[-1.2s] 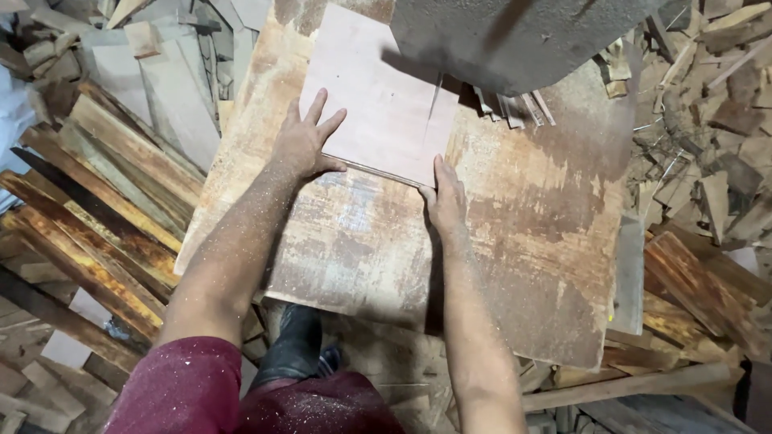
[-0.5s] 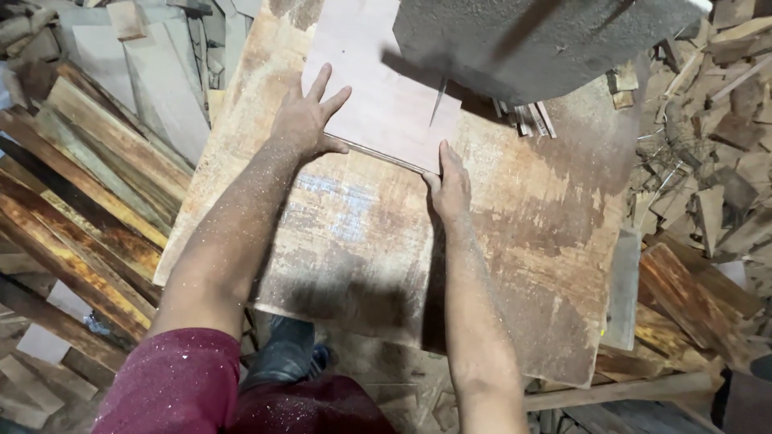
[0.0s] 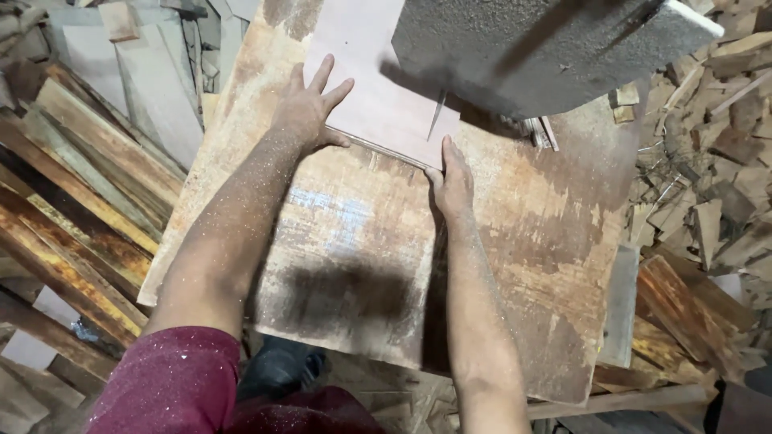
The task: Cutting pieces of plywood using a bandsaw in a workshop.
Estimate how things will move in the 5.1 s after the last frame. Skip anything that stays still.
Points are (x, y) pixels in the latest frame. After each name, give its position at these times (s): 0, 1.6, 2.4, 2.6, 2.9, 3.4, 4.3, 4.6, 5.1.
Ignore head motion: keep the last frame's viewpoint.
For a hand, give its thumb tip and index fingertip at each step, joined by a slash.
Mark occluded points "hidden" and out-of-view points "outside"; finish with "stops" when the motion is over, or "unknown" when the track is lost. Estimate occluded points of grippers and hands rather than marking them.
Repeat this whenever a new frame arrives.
pale pink plywood stack: (380, 82) (390, 88) (352, 220) (361, 215) (366, 202) (371, 194) (373, 185) (374, 180) (378, 169)
left hand: (348, 154)/(353, 81) (392, 17)/outside (306, 281)/(311, 236) (310, 275)/(320, 229) (316, 268)/(327, 217) (318, 257)/(332, 207) (320, 247)/(335, 198) (322, 245)/(335, 194) (327, 235)/(339, 184)
right hand: (428, 169)/(450, 137) (458, 322)/(478, 307) (396, 308)/(417, 282) (401, 297)/(422, 273) (409, 275)/(426, 249) (411, 269)/(429, 241) (412, 261)/(430, 234) (413, 257)/(431, 229) (415, 249)/(433, 221)

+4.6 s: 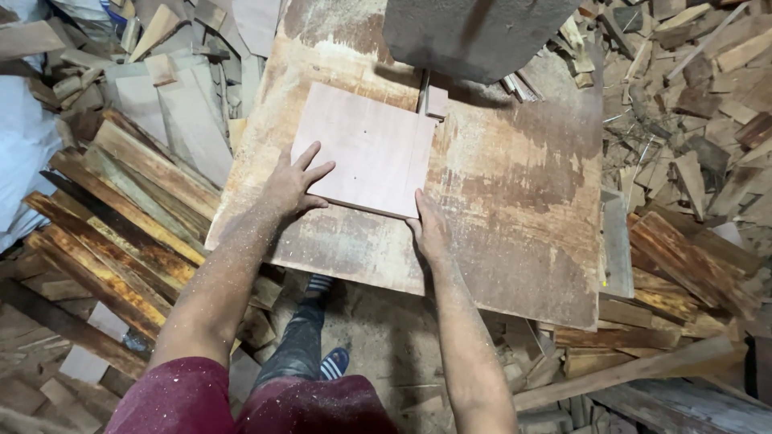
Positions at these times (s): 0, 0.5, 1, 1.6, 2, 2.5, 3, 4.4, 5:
pale pink plywood stack: (364, 149) (367, 140) (367, 135) (368, 139) (369, 134) (372, 125) (372, 114) (370, 80) (367, 68)
left hand: (325, 211)/(332, 165) (329, 202)/(335, 156) (331, 196)/(337, 149) (331, 202)/(335, 156) (335, 194)/(339, 149) (337, 188)/(340, 141) (338, 178)/(341, 130) (341, 140)/(345, 94) (340, 126)/(346, 78)
right hand: (408, 218)/(420, 189) (409, 212)/(421, 183) (410, 203)/(422, 175) (412, 211)/(424, 184) (413, 201)/(425, 176) (414, 191)/(427, 166) (414, 184)/(427, 157) (419, 147)/(431, 120) (420, 133)/(432, 102)

